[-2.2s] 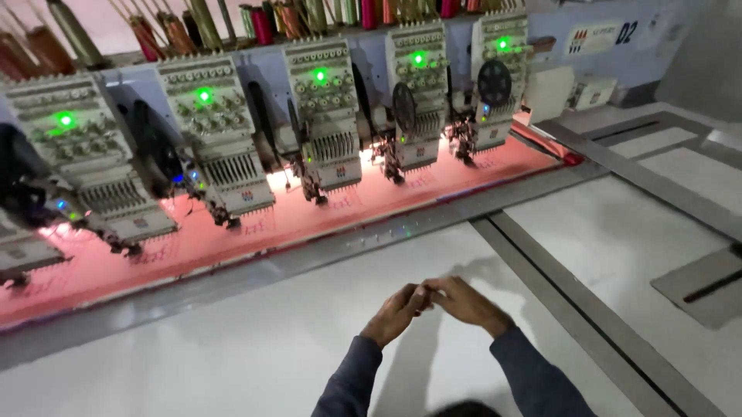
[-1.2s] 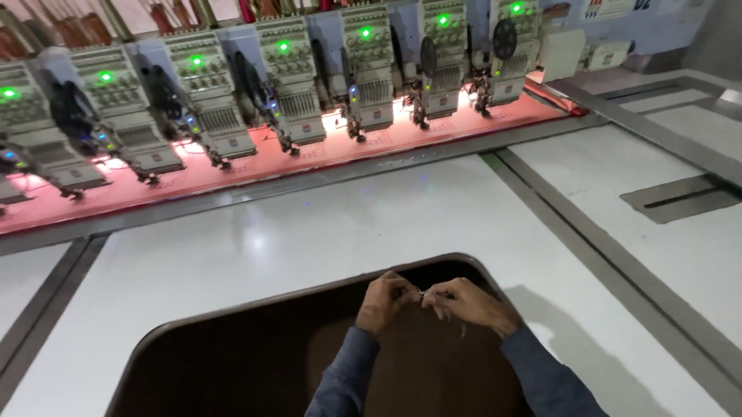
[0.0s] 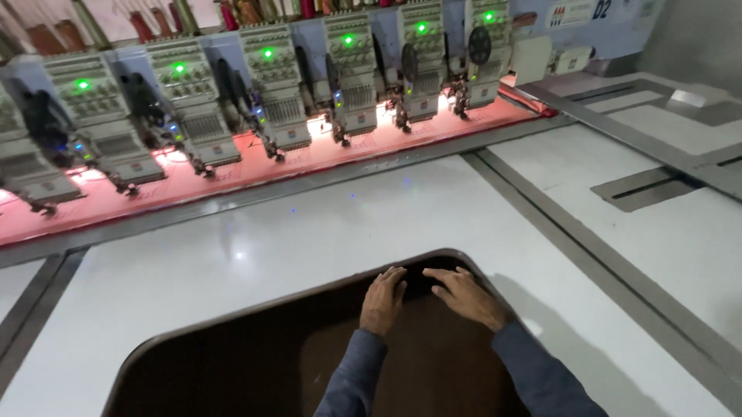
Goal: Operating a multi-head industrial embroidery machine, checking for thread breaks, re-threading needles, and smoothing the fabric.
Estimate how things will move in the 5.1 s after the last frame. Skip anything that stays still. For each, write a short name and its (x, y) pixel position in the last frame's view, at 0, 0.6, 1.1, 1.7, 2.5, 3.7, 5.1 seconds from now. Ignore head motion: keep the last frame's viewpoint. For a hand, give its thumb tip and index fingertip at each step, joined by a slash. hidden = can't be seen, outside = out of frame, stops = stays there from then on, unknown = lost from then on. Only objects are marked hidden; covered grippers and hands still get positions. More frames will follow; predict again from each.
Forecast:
left hand: (407, 284)/(406, 272) (435, 202)/(432, 190) (442, 158)/(445, 152) (465, 152)/(467, 141) (511, 144)/(501, 136) (457, 150)/(452, 144) (407, 169)/(408, 156)
right hand: (432, 286)/(422, 273) (446, 201)/(444, 191) (456, 150)/(455, 144) (482, 146)/(483, 138) (507, 129)/(514, 123) (471, 141)/(474, 136) (413, 168)/(408, 157)

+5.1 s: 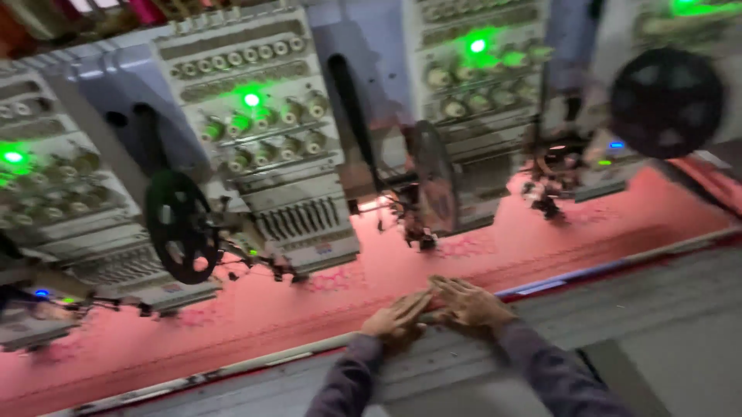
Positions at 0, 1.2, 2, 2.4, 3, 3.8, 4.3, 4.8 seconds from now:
left hand: (424, 332)/(428, 300) (389, 353)/(384, 330) (402, 320)/(386, 297) (332, 343)/(304, 320) (373, 311)/(355, 288) (376, 332)/(357, 313) (371, 322)/(355, 300) (312, 336)/(289, 323)
right hand: (438, 321)/(429, 289) (432, 350)/(430, 315) (412, 339)/(419, 296) (359, 383)/(364, 318) (391, 333)/(399, 276) (402, 376)/(406, 301) (387, 344)/(401, 295) (345, 350)/(352, 313)

